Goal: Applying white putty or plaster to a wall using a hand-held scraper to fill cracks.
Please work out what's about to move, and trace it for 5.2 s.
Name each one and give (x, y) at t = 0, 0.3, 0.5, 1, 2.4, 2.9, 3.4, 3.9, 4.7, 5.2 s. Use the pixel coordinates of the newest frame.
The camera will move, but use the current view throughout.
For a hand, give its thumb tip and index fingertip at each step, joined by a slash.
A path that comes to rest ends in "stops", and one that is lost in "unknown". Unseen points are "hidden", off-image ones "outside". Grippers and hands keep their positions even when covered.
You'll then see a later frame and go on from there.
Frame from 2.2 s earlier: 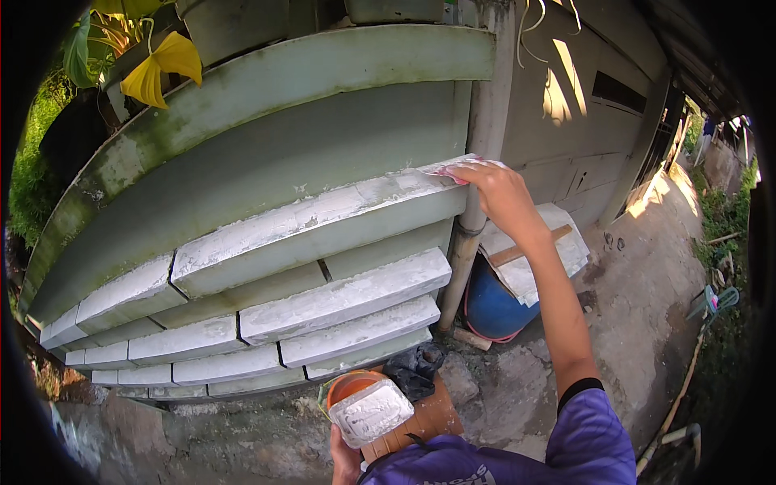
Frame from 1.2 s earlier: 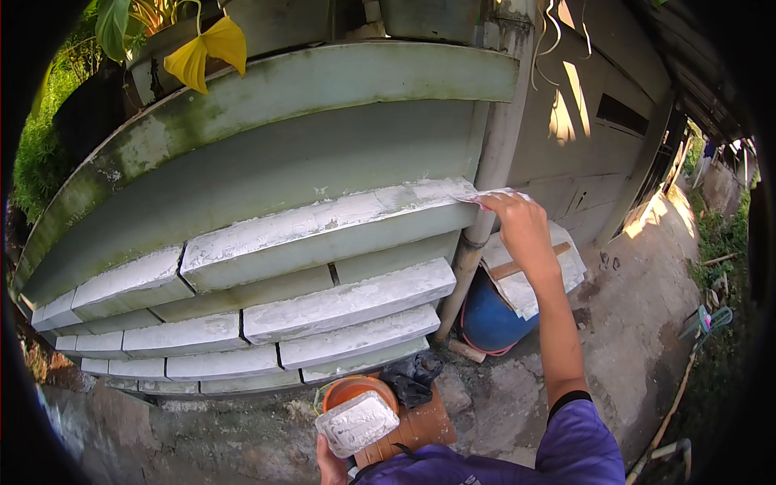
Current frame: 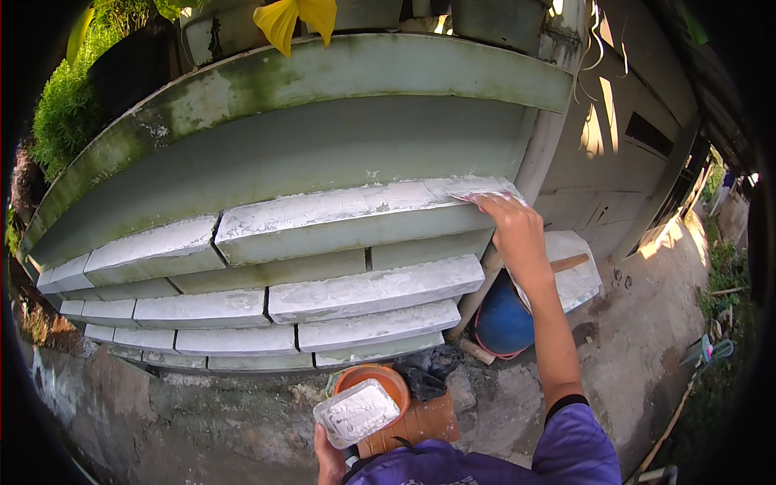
red plastic putty scraper: (480, 196) (462, 209) (476, 232) (457, 381) (437, 375) (451, 370) (512, 198) (467, 166) (466, 168) (471, 180)
clear plastic tub of white putty: (356, 412) (357, 409) (356, 413) (416, 390) (425, 400) (413, 402) (388, 398) stops
left hand: (314, 425)/(328, 411) (313, 421)/(328, 408) (314, 423)/(329, 409) (376, 391)/(383, 378) (394, 403)/(395, 389) (374, 405)/(381, 392) (347, 402)/(358, 390) stops
right hand: (498, 221)/(480, 202) (480, 236)/(458, 217) (502, 260)/(485, 242) (476, 375)/(462, 350) (447, 361)/(431, 341) (463, 350)/(455, 327) (531, 178)/(528, 156) (479, 148)/(464, 134) (480, 160)/(466, 152) (491, 176)/(478, 176)

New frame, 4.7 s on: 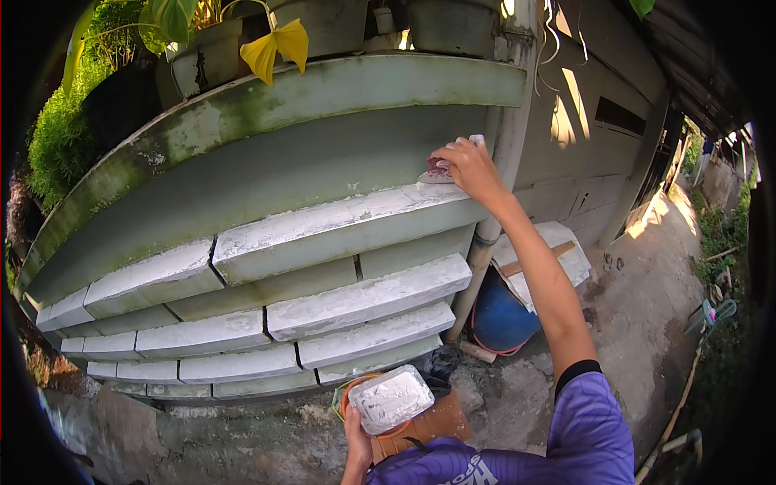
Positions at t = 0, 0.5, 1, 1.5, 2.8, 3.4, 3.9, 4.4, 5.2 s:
red plastic putty scraper: (439, 171) (444, 181) (437, 181) (441, 196) (437, 191) (428, 198) (412, 210) (393, 223) (365, 225)
clear plastic tub of white putty: (390, 399) (391, 398) (393, 402) (390, 404) (388, 407) (388, 414) (385, 414) (373, 414) (370, 416)
left hand: (350, 408)/(360, 396) (350, 407)/(360, 396) (350, 410)/(360, 399) (352, 414)/(359, 402) (342, 417)/(358, 405) (347, 423)/(358, 412) (345, 425)/(354, 413) (335, 426)/(343, 414) (333, 427)/(340, 415)
right hand: (451, 162)/(437, 156) (463, 175)/(450, 176) (456, 181)/(445, 178) (463, 197)/(440, 192) (453, 199)/(439, 191) (432, 214)/(417, 206) (412, 232)/(398, 220) (396, 242)/(385, 231) (384, 234)/(366, 224)

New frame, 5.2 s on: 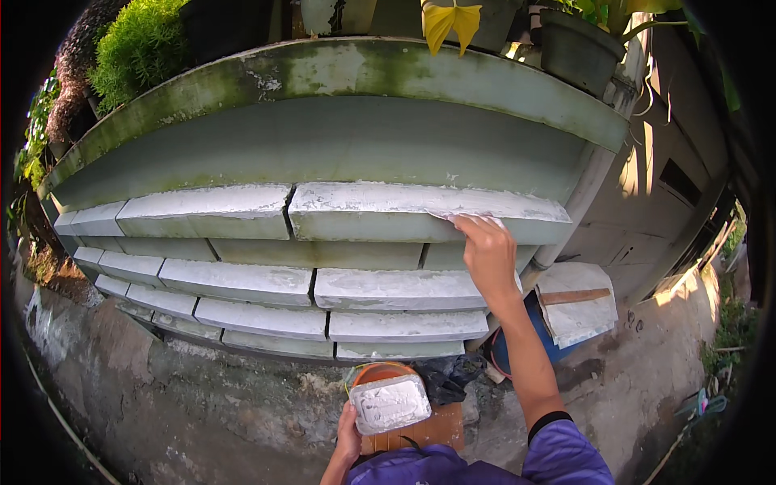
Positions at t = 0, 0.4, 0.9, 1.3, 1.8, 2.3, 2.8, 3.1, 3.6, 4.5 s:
red plastic putty scraper: (460, 218) (445, 218) (449, 200) (439, 201) (447, 209) (457, 210) (440, 217) (458, 198) (467, 203) (419, 198)
right hand: (474, 232)/(461, 217) (455, 237)/(444, 221) (449, 231)/(439, 214) (443, 233)/(433, 216) (453, 234)/(442, 219) (457, 236)/(449, 218) (446, 243)/(437, 225) (460, 227)/(451, 210) (469, 229)/(456, 213) (418, 225)/(406, 211)

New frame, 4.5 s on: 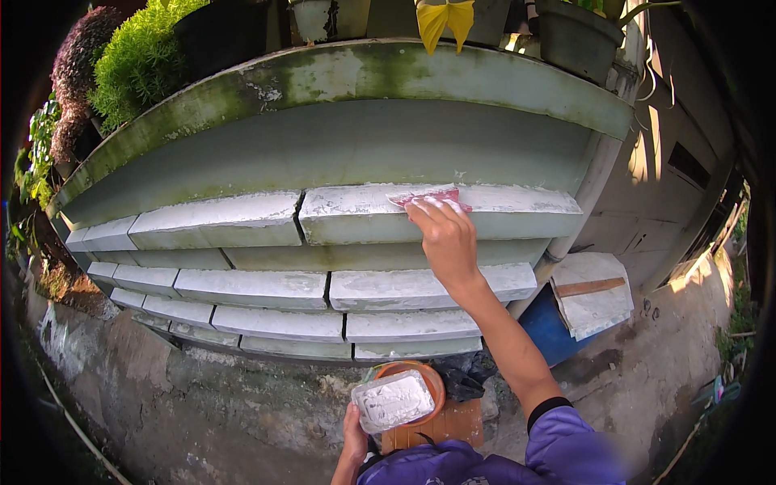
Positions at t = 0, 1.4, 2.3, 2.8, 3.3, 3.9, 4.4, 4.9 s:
red plastic putty scraper: (426, 199) (349, 205) (363, 241) (390, 382) (419, 394) (436, 387) stops
clear plastic tub of white putty: (393, 400) (352, 401) (338, 402) (380, 394) (404, 405) (431, 401) stops
left hand: (353, 407)/(363, 397) (313, 405)/(324, 395) (300, 401)/(313, 392) (340, 385)/(352, 375) (369, 392)/(380, 382) (396, 388)/(406, 379) (403, 388)/(412, 378) (397, 392)/(405, 383)
right hand: (426, 226)/(414, 213) (350, 223)/(338, 213) (385, 244)/(380, 234) (403, 381)/(400, 351) (431, 387)/(429, 362) (444, 375)/(437, 355) (438, 387)/(424, 366) (445, 377)/(434, 362)

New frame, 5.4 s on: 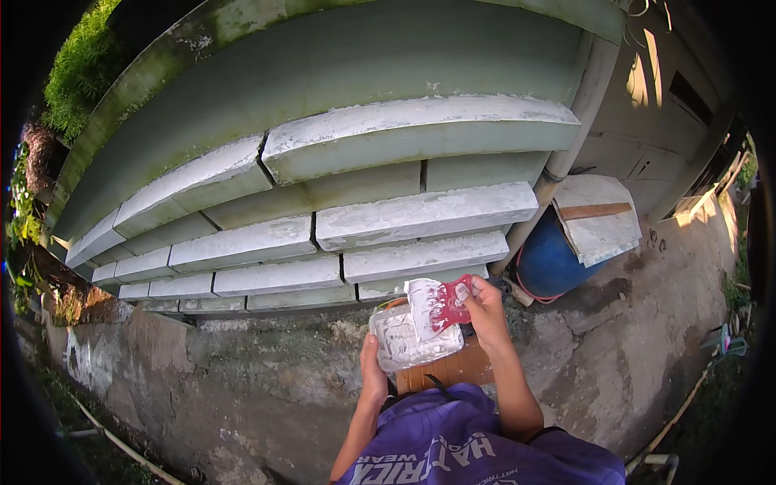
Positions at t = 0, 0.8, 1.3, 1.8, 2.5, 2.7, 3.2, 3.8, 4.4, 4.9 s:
red plastic putty scraper: (436, 306) (389, 157) (292, 128) (294, 127) (307, 153) (298, 126) (264, 161) (300, 145) (293, 159) (299, 137)
clear plastic tub of white putty: (416, 335) (398, 339) (385, 338) (372, 336) (364, 349) (365, 349) (361, 347) stops
left hand: (368, 337)/(379, 326) (354, 345)/(367, 333) unknown
right hand: (455, 290)/(450, 288) (414, 169)/(412, 145) (315, 128)/(294, 126) (314, 128)/(293, 127) (328, 153)/(307, 151) (322, 133)/(303, 126) (293, 158)/(274, 158) (321, 150)/(300, 148) (308, 165)/(297, 165) (319, 158)/(299, 154)

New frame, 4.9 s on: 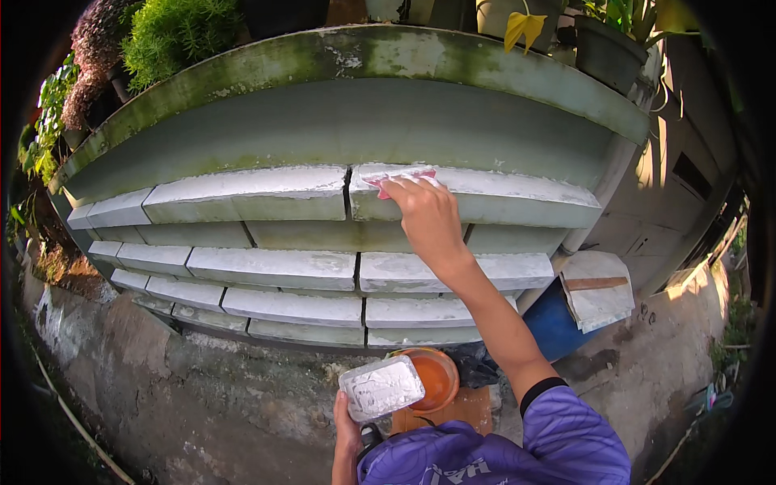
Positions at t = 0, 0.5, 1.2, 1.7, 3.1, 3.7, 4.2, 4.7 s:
red plastic putty scraper: (395, 181) (458, 171) (545, 208) (566, 211) (592, 196) (597, 207) (522, 180) (439, 155)
clear plastic tub of white putty: (381, 388) (389, 390) (411, 391) (417, 389) (425, 395) (443, 394) (445, 401) (412, 403)
left hand: (339, 393)/(355, 384) (344, 391)/(361, 381) (369, 389)/(384, 380) (374, 392)/(389, 382) (388, 403)/(402, 394) (408, 402)/(417, 394) (407, 416)/(417, 405) (375, 420)/(385, 409)
right hand: (409, 204)/(392, 195) (451, 193)/(442, 185) (553, 226)/(542, 213) (568, 224)/(559, 210) (604, 222)/(595, 203) (607, 224)/(600, 210) (545, 190)/(533, 172) (454, 152)/(440, 146)

